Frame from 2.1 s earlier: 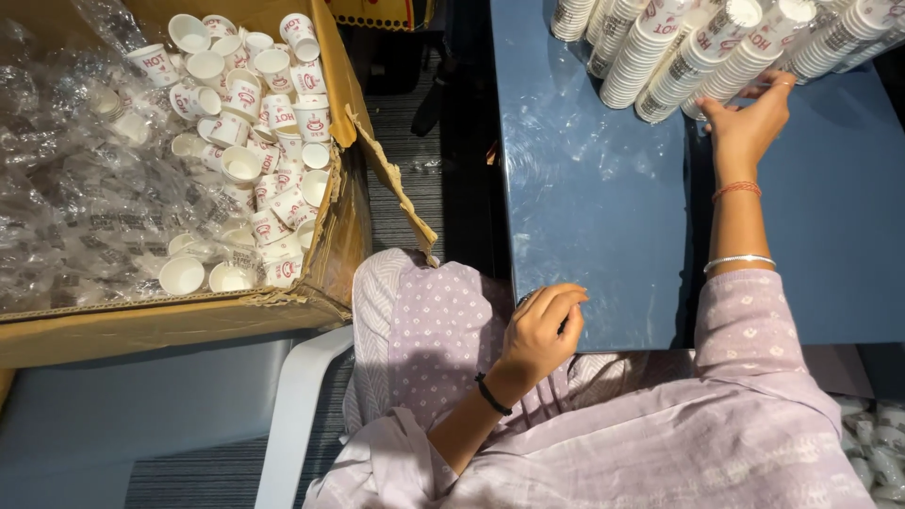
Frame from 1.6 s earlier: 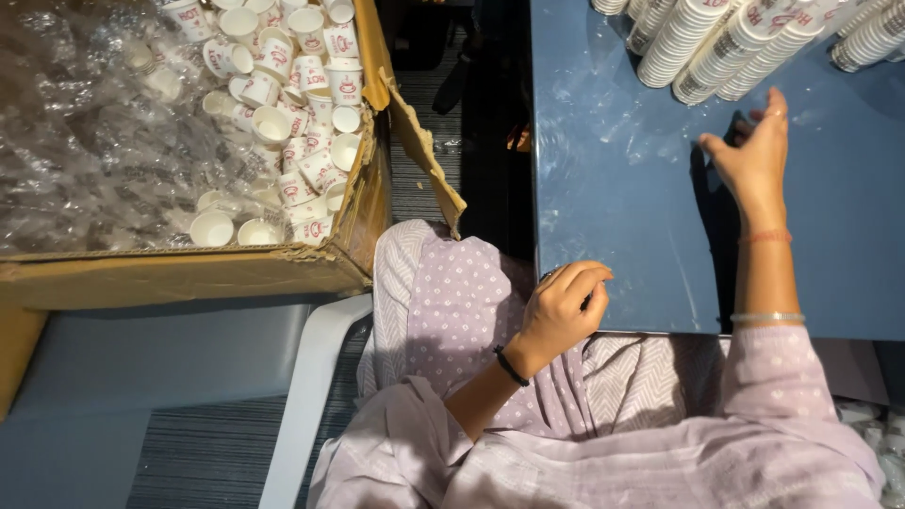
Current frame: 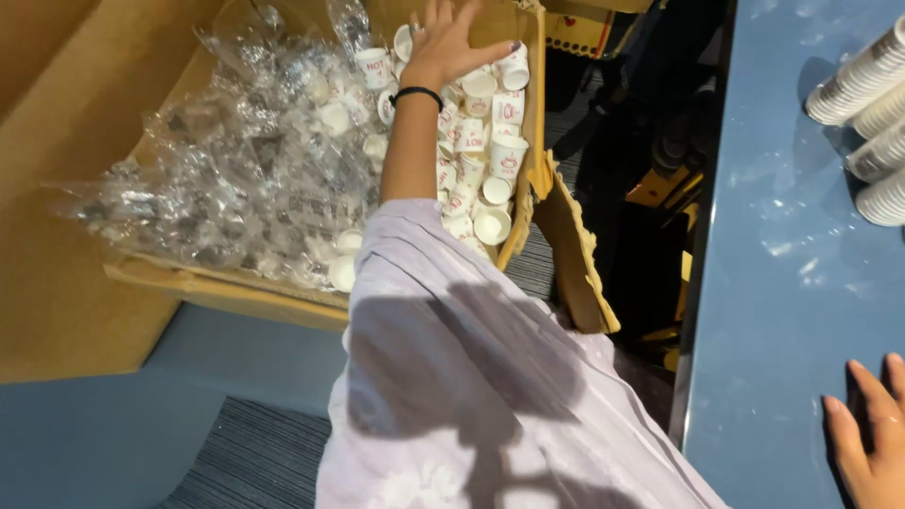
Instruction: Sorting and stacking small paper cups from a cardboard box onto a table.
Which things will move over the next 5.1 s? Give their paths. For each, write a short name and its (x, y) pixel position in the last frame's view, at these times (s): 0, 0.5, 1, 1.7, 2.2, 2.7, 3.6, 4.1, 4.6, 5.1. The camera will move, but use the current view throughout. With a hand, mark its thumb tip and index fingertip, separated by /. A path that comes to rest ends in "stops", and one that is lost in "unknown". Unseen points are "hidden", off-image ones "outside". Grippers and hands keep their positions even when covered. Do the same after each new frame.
white paper cup with red print: hidden hidden hidden hidden (685, 275) (806, 398) (743, 369) stops
white paper cup with red print: hidden hidden hidden (498, 121) (617, 252) (728, 345) (770, 366) stops
left hand: (510, 53)/outside (534, 81)/(495, 66) (524, 99)/(494, 85) (494, 147)/(510, 99) (592, 278)/(610, 216) (724, 376)/(733, 320) (782, 399)/(780, 338) (613, 266)/(633, 233) (463, 149)/(437, 118) (485, 119)/(477, 113)
right hand: (831, 401)/(856, 371) (843, 415)/(871, 388) (818, 370)/(849, 342) (834, 361)/(861, 339) (802, 384)/(856, 357) (767, 406)/(822, 377) (739, 390)/(852, 334) (728, 395)/(834, 335) (729, 394)/(833, 337) (737, 393)/(838, 339)

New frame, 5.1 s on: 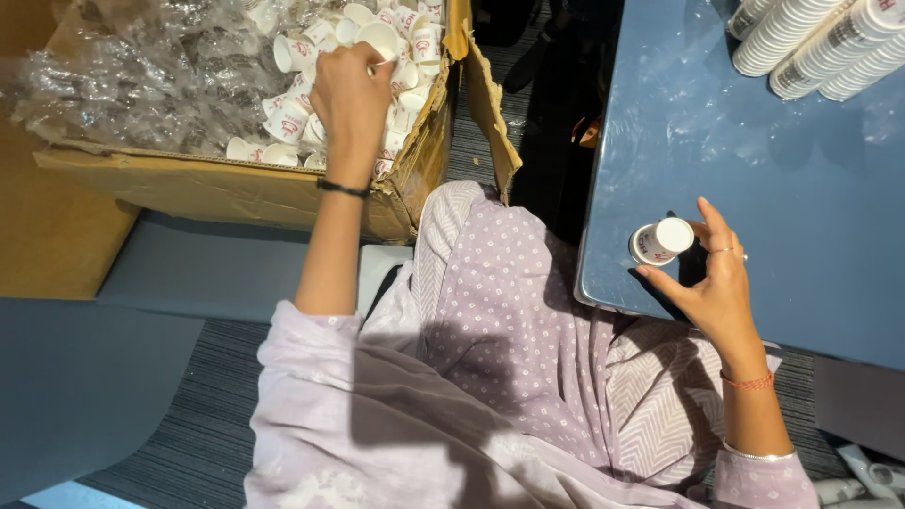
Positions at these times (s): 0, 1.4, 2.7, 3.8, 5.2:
white paper cup with red print: (376, 44) (667, 241) hidden hidden hidden
white paper cup with red print: hidden (600, 289) (680, 228) stops
left hand: (385, 65)/(377, 61) (589, 260)/(595, 234) (680, 253)/(670, 209) (305, 81)/(316, 61) (609, 280)/(609, 259)
right hand: (642, 271)/(707, 199) (663, 259)/(710, 225) (684, 256)/(715, 214) (683, 269)/(733, 216) (660, 265)/(686, 243)

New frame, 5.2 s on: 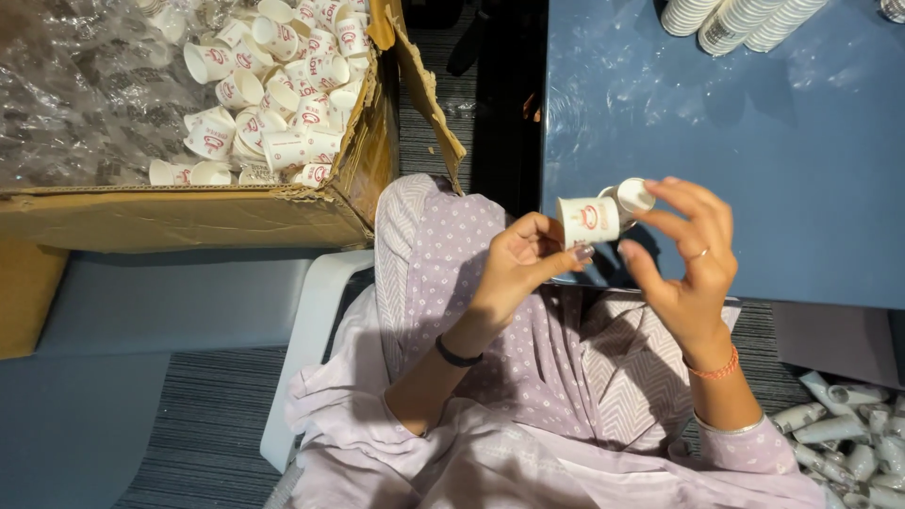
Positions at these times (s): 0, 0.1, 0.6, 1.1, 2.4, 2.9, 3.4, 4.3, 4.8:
white paper cup with red print: (588, 221) (595, 242) (635, 201) (651, 205) (651, 205) (651, 205) (651, 205) hidden hidden
white paper cup with red print: hidden hidden hidden hidden (222, 25) (524, 236) (589, 280) (554, 225) (654, 170)
white paper cup with red print: hidden hidden hidden hidden hidden (534, 290) (595, 330) (670, 191) hidden
white paper cup with red print: hidden hidden hidden hidden hidden (571, 251) (638, 303) (720, 197) (724, 218)
left hand: (573, 257)/(571, 237) (590, 280)/(596, 244) (570, 283)/(576, 257) (274, 46)/(232, 16) (217, 58)/(228, 48) (544, 272)/(547, 237) (585, 325)/(601, 280) (559, 253)/(524, 155) (655, 192)/(642, 134)
right hand: (620, 238)/(641, 212) (601, 274)/(625, 241) (631, 220)/(642, 203) (722, 193)/(717, 169) (724, 202)/(726, 173) (574, 331)/(630, 256) (556, 335)/(623, 297) (633, 200)/(695, 169) (710, 206)/(736, 180)

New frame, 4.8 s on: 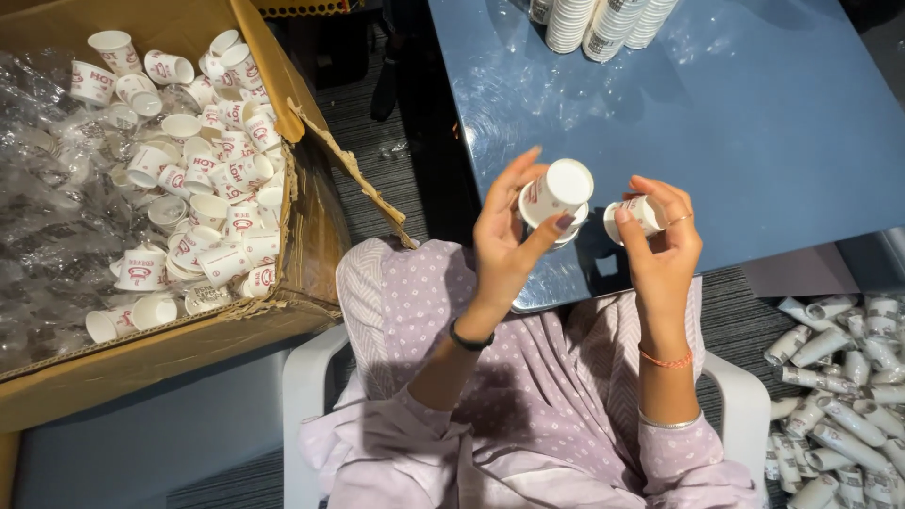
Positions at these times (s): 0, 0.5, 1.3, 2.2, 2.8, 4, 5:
white paper cup with red print: (633, 218) (626, 191) (559, 205) stops
left hand: (564, 215)/(537, 161) (584, 231)/(567, 175) (552, 235)/(531, 180) (220, 89)/(185, 53) (251, 150)/(214, 134) (215, 132)/(203, 146) (453, 329)/(501, 283)
right hand: (618, 211)/(633, 183) (613, 193)/(650, 158) (604, 182)/(583, 168) (635, 186)/(603, 185) (640, 190)/(608, 192) (636, 189)/(607, 191) (555, 295)/(604, 255)

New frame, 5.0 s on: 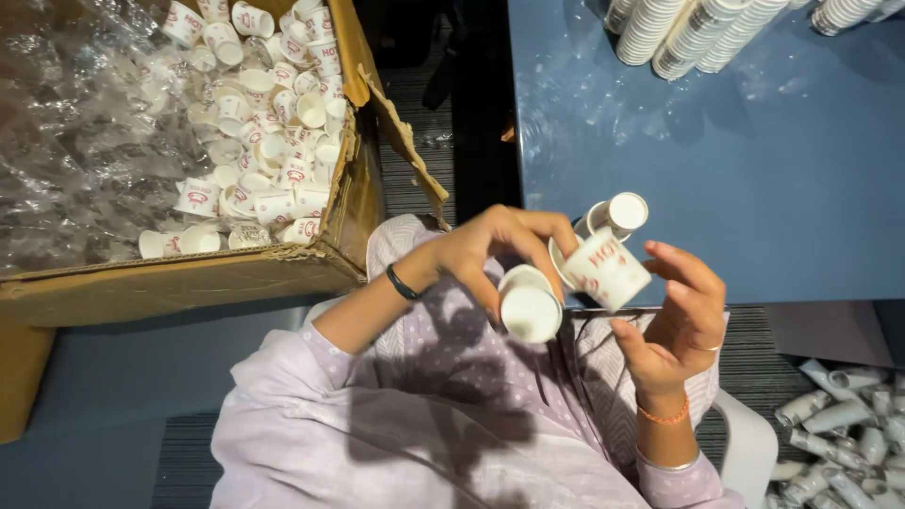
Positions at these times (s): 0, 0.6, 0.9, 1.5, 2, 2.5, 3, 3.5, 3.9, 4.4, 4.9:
white paper cup with red print: (605, 269) (641, 208) (626, 214) hidden hidden hidden hidden hidden hidden hidden hidden
white paper cup with red print: hidden (552, 276) (559, 288) (649, 207) (622, 210) hidden hidden hidden hidden hidden hidden
white paper cup with red print: (529, 305) (512, 289) (518, 294) (528, 268) (556, 235) (626, 201) (613, 213) (617, 222) (616, 226) (637, 238) (637, 238)
left hand: (497, 330)/(551, 292) (479, 300)/(537, 283) (488, 312)/(553, 289) (503, 276)/(531, 253) (578, 273)/(556, 208) (653, 226)/(622, 176) (630, 249)/(585, 186) (625, 247)/(600, 205) (621, 254)/(597, 212) (603, 256)/(535, 188) (307, 172)/(210, 122)
right hand: (607, 313)/(667, 281) (647, 218)/(657, 207) (555, 316)/(587, 281) (634, 210)/(653, 188) (679, 230)/(643, 193) (672, 222)/(617, 218) (682, 222)/(654, 185) (640, 221)/(625, 210) (641, 225)/(623, 217) (655, 224)/(632, 214) (689, 229)/(664, 220)

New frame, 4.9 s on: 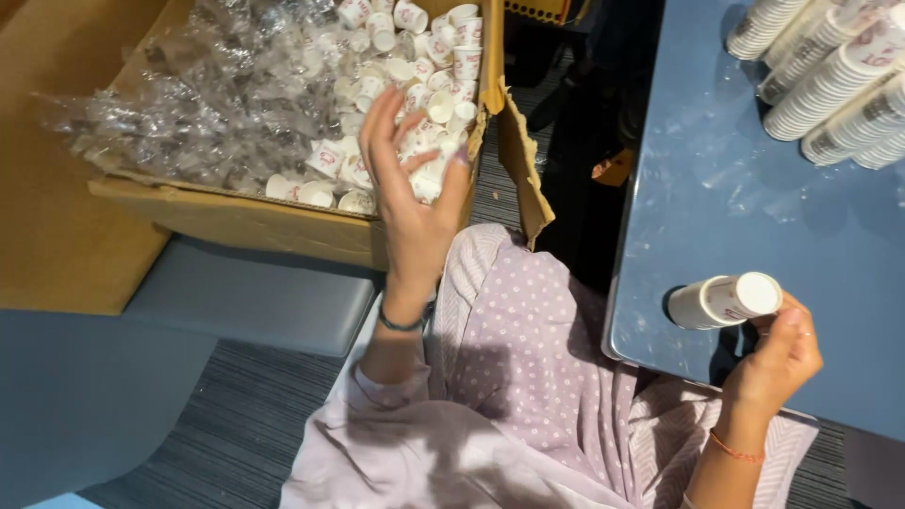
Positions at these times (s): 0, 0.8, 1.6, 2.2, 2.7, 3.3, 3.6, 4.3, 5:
white paper cup with red print: hidden hidden hidden hidden (488, 125) (633, 365) (773, 339) (746, 294) (746, 294)
few nested white paper cups: hidden hidden hidden hidden (500, 69) (646, 308) (638, 318) (670, 371) (855, 379)
white paper cup with red print: hidden hidden hidden hidden (452, 116) (598, 337) (600, 349) (613, 382) (616, 329)
left hand: (456, 156)/(400, 94) (422, 150)/(399, 146) (409, 170)/(406, 146) (395, 126)/(390, 117) (476, 97)/(483, 71) (618, 330)/(635, 315) (596, 319)/(617, 315) (627, 382)/(647, 377) (608, 322)/(619, 309)
right hand: (793, 308)/(765, 292) (794, 318)/(761, 305) (808, 321)/(766, 303) (805, 323)/(761, 304) (836, 340)/(786, 319) (620, 376)/(662, 333) (751, 353)/(788, 346) (674, 390)/(698, 344) (866, 420)/(829, 348)

